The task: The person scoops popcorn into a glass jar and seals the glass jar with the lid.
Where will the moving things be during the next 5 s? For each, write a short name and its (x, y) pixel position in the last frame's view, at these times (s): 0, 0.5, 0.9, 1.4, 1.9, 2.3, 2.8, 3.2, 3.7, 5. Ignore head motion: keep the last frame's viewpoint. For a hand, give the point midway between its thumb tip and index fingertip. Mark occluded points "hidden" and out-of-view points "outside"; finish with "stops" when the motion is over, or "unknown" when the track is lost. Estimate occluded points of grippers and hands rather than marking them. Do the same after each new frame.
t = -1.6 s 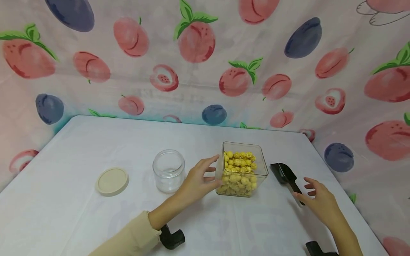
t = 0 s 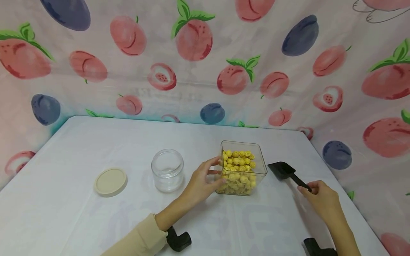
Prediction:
black plastic scoop: (288, 174) (293, 162) (289, 150) (285, 141) (280, 143) (274, 152) (263, 155) (262, 154) (258, 157) (255, 160)
right hand: (304, 186) (310, 167) (309, 149) (304, 139) (301, 137) (294, 136) (270, 142) (267, 143) (261, 146) (265, 145)

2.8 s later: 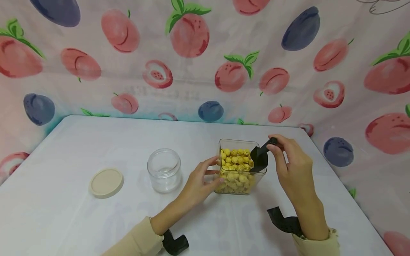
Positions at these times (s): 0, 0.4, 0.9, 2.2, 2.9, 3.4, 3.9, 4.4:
black plastic scoop: (261, 154) (260, 154) (256, 156) (254, 159) (257, 160) (260, 160) (256, 162) (259, 158)
right hand: (269, 141) (266, 142) (260, 145) (264, 143) (282, 149) (286, 153) (280, 154) (286, 149)

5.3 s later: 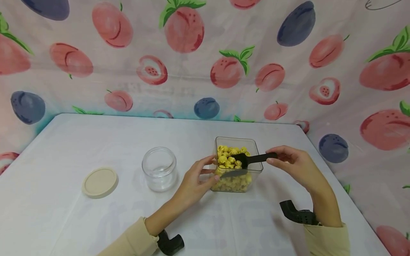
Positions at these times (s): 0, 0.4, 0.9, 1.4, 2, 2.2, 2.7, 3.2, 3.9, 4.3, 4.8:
black plastic scoop: (246, 161) (246, 161) (250, 159) (250, 158) (250, 158) (251, 155) (245, 157) (247, 156) (249, 150) (247, 147) (243, 144)
left hand: (218, 166) (218, 166) (218, 165) (218, 165) (218, 165) (218, 165) (218, 165) (219, 166) (220, 166) (215, 163) (197, 152)
right hand: (268, 156) (267, 159) (272, 157) (272, 155) (271, 155) (272, 154) (266, 155) (267, 154) (271, 151) (270, 147) (267, 145)

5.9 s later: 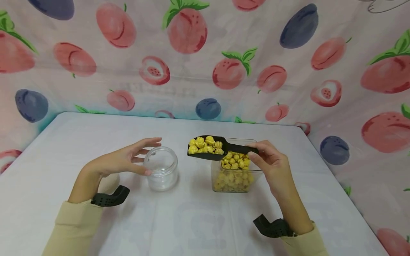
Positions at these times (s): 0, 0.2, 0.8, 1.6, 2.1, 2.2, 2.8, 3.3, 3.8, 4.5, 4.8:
black plastic scoop: (221, 147) (216, 148) (206, 148) (193, 144) (190, 149) (190, 151) (191, 151) (192, 150) (192, 150) (195, 148) (200, 145)
right hand: (248, 149) (243, 151) (233, 151) (218, 144) (214, 148) (213, 149) (213, 148) (214, 146) (214, 147) (219, 145) (225, 142)

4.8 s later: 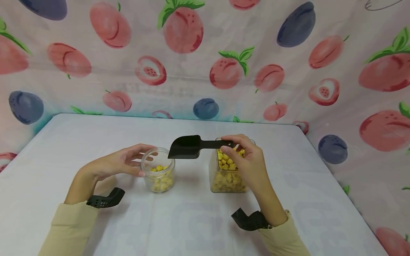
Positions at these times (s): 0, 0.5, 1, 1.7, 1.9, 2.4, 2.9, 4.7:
black plastic scoop: (197, 146) (212, 138) (233, 129) (255, 130) (261, 133) (263, 139) (256, 143) (248, 151)
left hand: (152, 161) (152, 157) (166, 145) (195, 149) (203, 153) (215, 163) (218, 165) unknown
right hand: (222, 143) (239, 136) (260, 130) (284, 125) (288, 124) (281, 125) (260, 131) (260, 135)

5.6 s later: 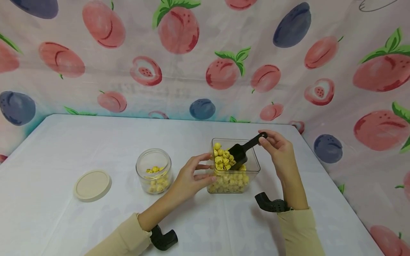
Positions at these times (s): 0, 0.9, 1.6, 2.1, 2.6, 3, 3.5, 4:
right hand: (260, 134) (255, 141) (258, 141) (255, 145) (263, 143) (260, 141) (258, 142) (264, 141)

